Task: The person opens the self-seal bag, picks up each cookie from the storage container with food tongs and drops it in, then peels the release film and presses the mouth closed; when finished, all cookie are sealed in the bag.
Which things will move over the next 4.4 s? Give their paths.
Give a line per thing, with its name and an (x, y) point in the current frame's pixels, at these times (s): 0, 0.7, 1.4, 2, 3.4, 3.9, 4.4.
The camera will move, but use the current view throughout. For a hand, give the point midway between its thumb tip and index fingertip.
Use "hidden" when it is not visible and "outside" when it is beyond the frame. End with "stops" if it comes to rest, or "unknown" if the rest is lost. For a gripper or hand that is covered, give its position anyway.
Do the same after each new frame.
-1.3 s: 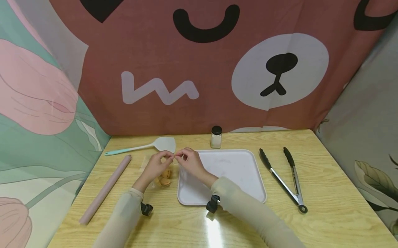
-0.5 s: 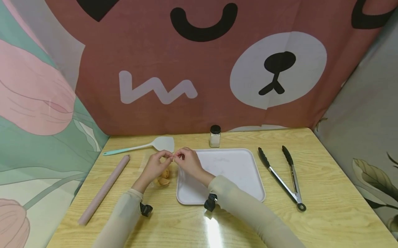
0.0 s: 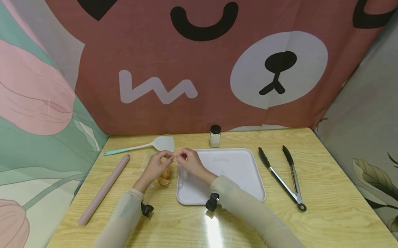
left hand: (175, 158) (171, 158) (174, 159) (175, 161) (169, 161) (167, 159) (164, 157)
right hand: (180, 158) (184, 156) (175, 158) (178, 160) (187, 157) (192, 164) (198, 169)

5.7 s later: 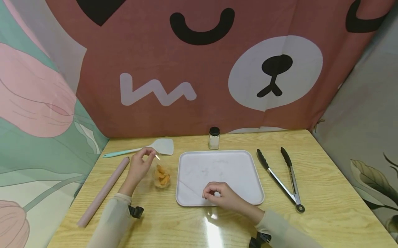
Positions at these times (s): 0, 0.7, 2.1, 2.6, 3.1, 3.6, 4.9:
clear self-seal bag with cookies: (160, 172) (162, 171) (156, 167) (154, 168) (152, 169) (152, 169) (155, 169)
thin clear release film strip: (190, 189) (198, 187) (290, 175) (281, 176) (265, 184) (263, 181) (263, 181)
left hand: (156, 153) (153, 152) (149, 152) (149, 152) (148, 152) (146, 151) (150, 151)
right hand: (206, 197) (223, 198) (301, 170) (294, 179) (278, 195) (285, 198) (177, 173)

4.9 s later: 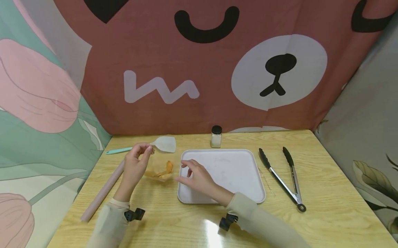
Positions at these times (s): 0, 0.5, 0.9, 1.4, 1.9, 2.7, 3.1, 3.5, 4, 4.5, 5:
clear self-seal bag with cookies: (158, 167) (158, 165) (159, 166) (162, 163) (163, 160) (162, 165) (163, 165) (164, 165) (165, 163) (163, 154) (167, 155)
left hand: (153, 148) (154, 147) (152, 147) (145, 147) (129, 149) (133, 154) (141, 153) (148, 151) (144, 148) (140, 143) (141, 142)
right hand: (179, 171) (177, 163) (176, 162) (179, 154) (174, 146) (173, 151) (174, 150) (175, 150) (180, 147) (184, 140) (186, 137)

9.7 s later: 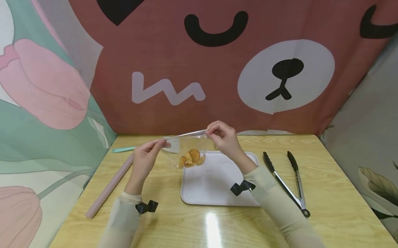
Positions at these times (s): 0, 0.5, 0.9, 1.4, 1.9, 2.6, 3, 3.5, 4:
clear self-seal bag with cookies: (188, 152) (179, 160) (181, 164) (188, 158) (193, 160) (162, 182) (165, 171) (168, 169) (168, 169)
left hand: (167, 142) (174, 143) (170, 145) (167, 145) (170, 157) (148, 167) (152, 154) (178, 181) (173, 178)
right hand: (208, 134) (204, 138) (198, 151) (204, 145) (202, 147) (177, 168) (182, 157) (189, 150) (175, 177)

